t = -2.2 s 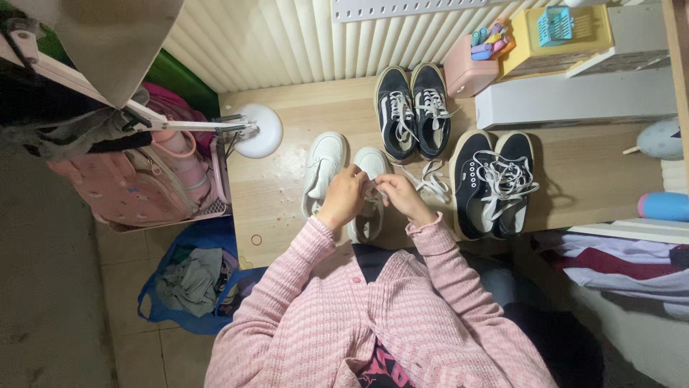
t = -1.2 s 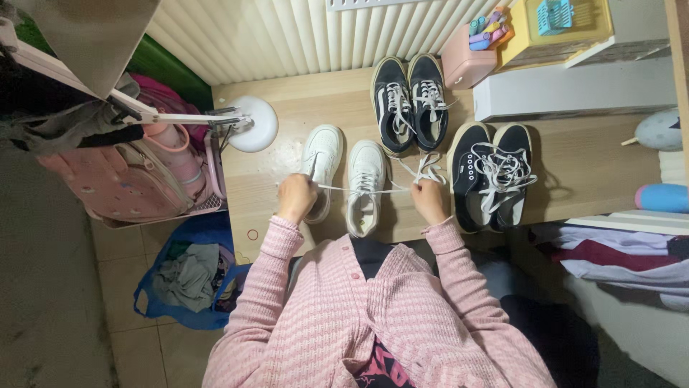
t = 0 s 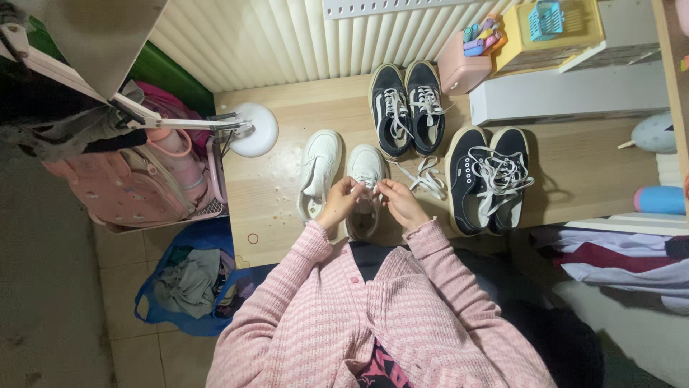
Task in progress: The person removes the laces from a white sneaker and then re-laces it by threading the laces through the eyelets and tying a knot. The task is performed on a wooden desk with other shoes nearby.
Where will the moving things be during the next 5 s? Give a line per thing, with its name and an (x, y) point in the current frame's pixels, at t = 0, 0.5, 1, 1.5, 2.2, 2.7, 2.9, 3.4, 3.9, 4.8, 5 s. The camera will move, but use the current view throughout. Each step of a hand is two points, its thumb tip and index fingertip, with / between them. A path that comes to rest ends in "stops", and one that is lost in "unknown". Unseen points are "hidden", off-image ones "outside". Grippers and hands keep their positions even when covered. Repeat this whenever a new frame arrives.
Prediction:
white sneaker: (364, 190) (364, 190) (364, 190) (364, 190) (364, 190) (364, 190) (364, 190) (366, 184) (355, 157) (350, 113) (344, 118)
white shoelace: (366, 188) (365, 187) (364, 185) (365, 185) (366, 192) (363, 187) (363, 193) (347, 114) stops
left hand: (362, 184)/(360, 191) (360, 186)/(362, 186) (364, 191)/(361, 181) (367, 194)/(359, 194) (364, 191)/(360, 189) (355, 189)/(355, 193) (347, 189)/(347, 192) (350, 200)/(343, 191) (318, 190)/(300, 171) (322, 183)/(304, 171) (325, 182)/(302, 162)
right hand: (380, 183)/(376, 188) (373, 187)/(370, 186) (368, 189)/(367, 190) (371, 186)/(369, 189) (368, 202)/(366, 192) (368, 192)/(369, 190) (380, 198)/(382, 197) (370, 217)/(380, 205) (375, 169)/(373, 173) (368, 128)/(370, 125) (376, 134)/(379, 140)

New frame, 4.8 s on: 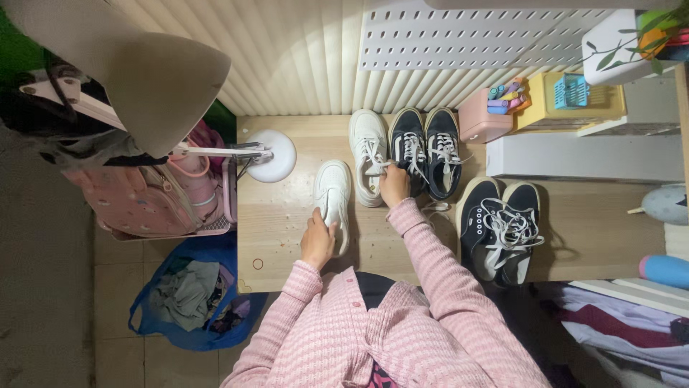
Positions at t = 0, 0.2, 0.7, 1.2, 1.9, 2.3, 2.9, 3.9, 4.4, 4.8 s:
white sneaker: (368, 157) (364, 172) stops
white sneaker: (332, 205) (332, 205) (327, 205) (327, 205) (336, 242) (347, 260) (322, 269) stops
white shoelace: (436, 208) (436, 208) (418, 214) (403, 247) (416, 232) (403, 238) (385, 241) (389, 237) (383, 221) (416, 246)
left hand: (333, 224)/(317, 209) (338, 225)/(318, 203) (365, 224)/(367, 209) (360, 220)/(364, 201) (329, 267)/(320, 246) (334, 278)/(329, 264) (342, 256)/(329, 228) (349, 242)/(349, 238) (316, 235)/(316, 239) (351, 245)/(343, 243)
right hand: (384, 173)/(386, 170) (392, 182)/(393, 186) (398, 223)/(397, 222) (426, 261)/(422, 264) (431, 244)/(423, 252) (401, 259)/(396, 252) (378, 271)/(360, 254) (359, 245)/(356, 221) (407, 220)/(407, 218) (356, 238)/(353, 236)

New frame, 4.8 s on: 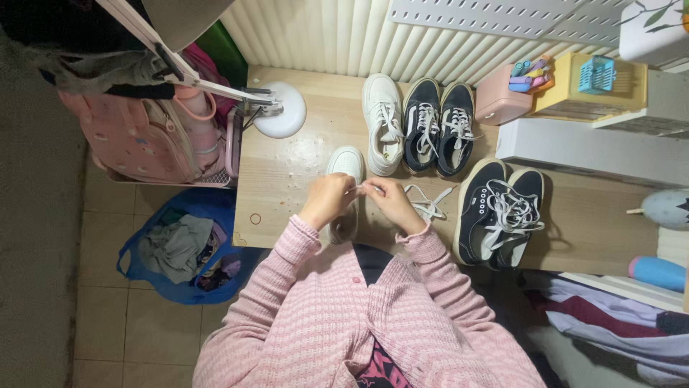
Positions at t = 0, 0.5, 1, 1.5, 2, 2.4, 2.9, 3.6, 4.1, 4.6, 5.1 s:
white shoelace: (422, 203) (418, 202) (412, 202) (414, 202) (415, 202) (414, 202) (416, 204) (417, 204) (368, 186) (360, 178) (397, 169)
left hand: (360, 191)/(351, 189) (358, 182)/(354, 188) (347, 187)/(344, 188) (348, 193)/(346, 186) (350, 192)/(348, 184) (350, 190)/(346, 184) (349, 187)/(348, 185) (342, 188)/(339, 188) (304, 162)/(311, 167) (324, 189)/(325, 200) (361, 204)/(364, 207)
right hand: (365, 186)/(361, 186) (360, 190)/(361, 187) (371, 180)/(373, 178) (364, 177)/(366, 177) (359, 176)/(359, 177) (356, 179)/(358, 178) (357, 180)/(358, 180) (351, 187)/(359, 181) (350, 187)/(362, 180) (378, 172)/(374, 163) (436, 168)/(434, 152)

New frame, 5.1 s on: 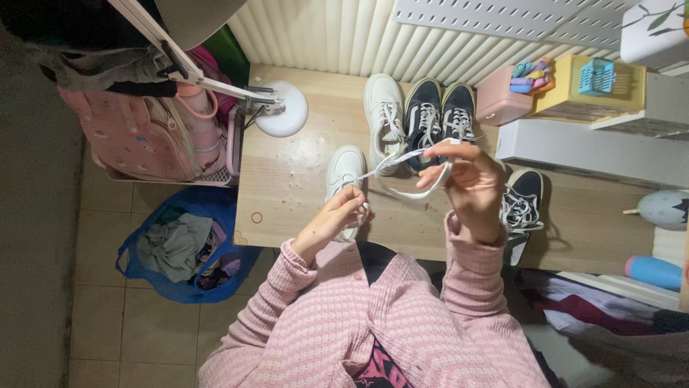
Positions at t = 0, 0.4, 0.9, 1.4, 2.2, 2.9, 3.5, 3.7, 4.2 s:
white shoelace: (401, 168) (376, 185) (360, 180) (342, 189) (354, 193) (341, 184) stops
left hand: (363, 202)/(365, 206) (368, 193)/(379, 180) (346, 185)/(346, 199) (324, 179)/(323, 185) (371, 232)/(378, 225) (344, 198)/(335, 186) (339, 192)/(334, 182) stops
right hand: (440, 167)/(439, 151) (370, 177)/(374, 176) (379, 175)/(380, 165) (345, 184)/(343, 179) (340, 179)/(342, 175) (336, 172)/(337, 169) (336, 174)/(337, 172) (337, 174)/(338, 172) (344, 184)/(346, 182)

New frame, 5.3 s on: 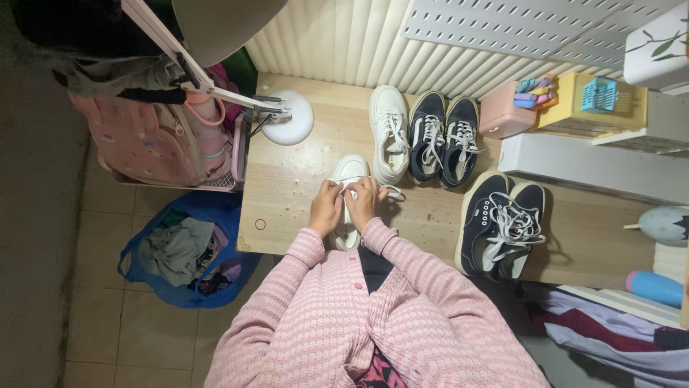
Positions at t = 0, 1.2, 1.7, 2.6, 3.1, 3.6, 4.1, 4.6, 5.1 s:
white sneaker: (348, 202) (351, 204) (356, 205) (353, 204) (355, 221) stops
white shoelace: (349, 189) (365, 200) (409, 229) (358, 197) (358, 189) (386, 201) (390, 200) (367, 196) (363, 199)
left hand: (339, 196)/(343, 185) (342, 199)/(345, 183) (345, 200)/(351, 185) (356, 199)/(353, 201) (355, 186)/(362, 186) (390, 154)/(402, 148) (420, 163)/(426, 147) (401, 167)/(404, 159) (397, 174)/(398, 166)
right hand: (346, 191)/(348, 191) (378, 206)/(376, 208) (549, 285)/(549, 304) (355, 213)/(362, 203) (361, 196)/(359, 201) (413, 174)/(409, 161) (424, 152)/(426, 152) (362, 184)/(360, 181) (349, 181)/(344, 165)

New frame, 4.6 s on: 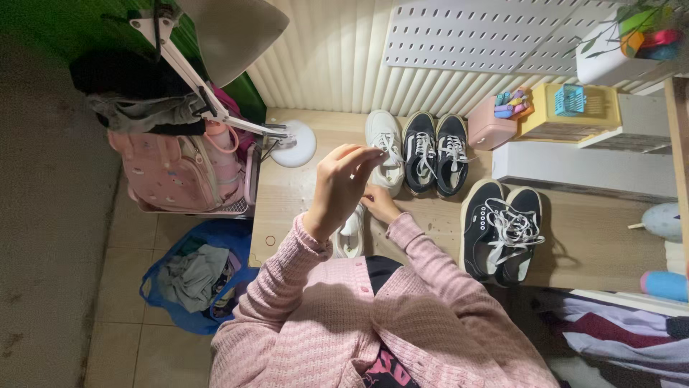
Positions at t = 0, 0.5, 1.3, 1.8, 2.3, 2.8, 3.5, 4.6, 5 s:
white shoelace: (361, 199) (358, 202) (357, 199) (354, 182) (355, 200) (350, 181) (352, 187) (361, 177) (353, 174)
left hand: (378, 158)/(379, 150) (376, 165)/(376, 158) (374, 169)/(372, 161) (375, 170)/(373, 163) (372, 168)/(367, 163) (358, 157)/(356, 153) (360, 154)/(361, 150) (369, 139)/(369, 116) (353, 141)/(356, 129)
right hand: (359, 195)/(358, 193) (347, 193)/(341, 179) (352, 182)/(349, 178) (339, 183)/(334, 172) (355, 197)/(348, 179) (356, 201)/(353, 203) (352, 188)/(350, 186) (371, 155)/(365, 155) (351, 191)/(351, 187)

